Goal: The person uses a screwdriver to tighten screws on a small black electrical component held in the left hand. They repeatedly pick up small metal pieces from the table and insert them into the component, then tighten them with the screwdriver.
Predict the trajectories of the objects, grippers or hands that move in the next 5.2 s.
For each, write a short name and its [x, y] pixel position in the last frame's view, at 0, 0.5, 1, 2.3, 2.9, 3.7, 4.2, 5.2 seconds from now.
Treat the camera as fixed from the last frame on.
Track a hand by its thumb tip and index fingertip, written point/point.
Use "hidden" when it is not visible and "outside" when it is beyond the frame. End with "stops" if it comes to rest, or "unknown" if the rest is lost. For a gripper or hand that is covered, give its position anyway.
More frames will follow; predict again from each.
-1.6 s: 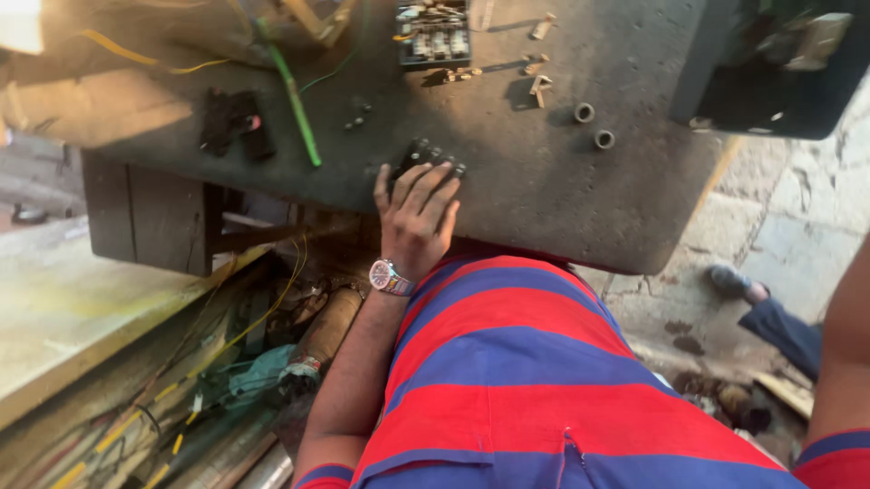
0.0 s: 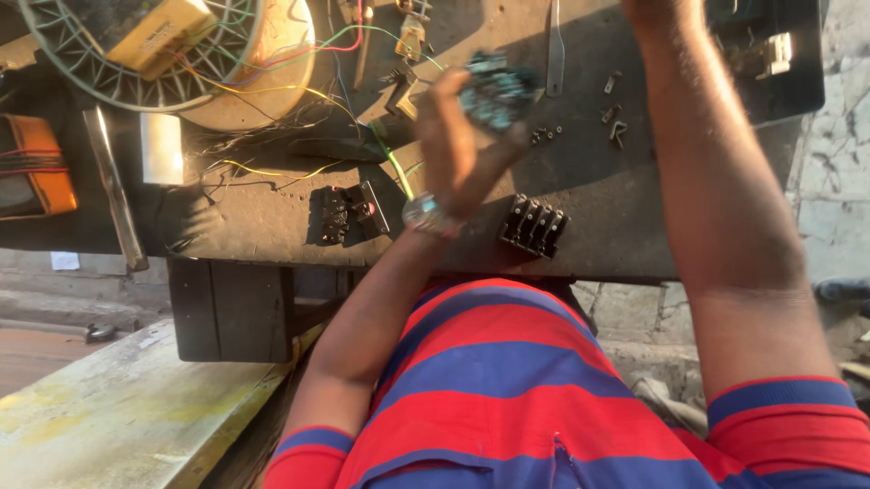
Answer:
switch block with exposed metal contacts: [498, 92] [534, 48] [526, 59] stops
green-handled screwdriver: hidden hidden [714, 3] [477, 138] stops
small metal contact piece: hidden hidden hidden hidden hidden [478, 164] [533, 209] [475, 223]
left hand: [522, 123]/[463, 69] [555, 77]/[537, 10] [404, 65]/[388, 50] [361, 159]/[318, 110] [366, 162]/[322, 113] [394, 173]/[359, 123] [448, 209]/[447, 201] [440, 221]/[434, 208]

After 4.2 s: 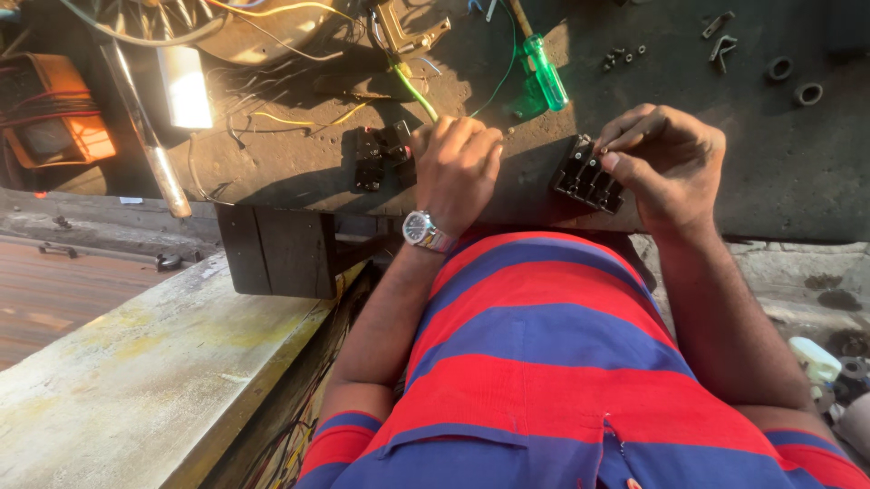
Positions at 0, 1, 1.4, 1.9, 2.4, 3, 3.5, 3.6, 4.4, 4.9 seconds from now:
small metal contact piece: [602, 152] [531, 171] [520, 158] [520, 168] [517, 179] [524, 201] [530, 210] [533, 213] [645, 170] [631, 143]
tiny screw: hidden [498, 163] [513, 161] [514, 169] [513, 178] [519, 201] [525, 211] [527, 214] hidden hidden
left hand: [498, 149]/[497, 141] [490, 169]/[483, 153] [507, 172]/[506, 153] [508, 176]/[509, 163] [504, 184]/[502, 171] [512, 208]/[513, 191] [518, 221]/[518, 206] [518, 225]/[521, 208] [480, 149]/[481, 140] [494, 122]/[492, 122]
right hand: [606, 157]/[617, 158] [539, 180]/[538, 161] [532, 168]/[529, 152] [534, 172]/[529, 166] [534, 183]/[527, 173] [539, 199]/[534, 188] [545, 217]/[547, 195] [546, 221]/[553, 198] [654, 165]/[679, 167] [635, 155]/[661, 155]

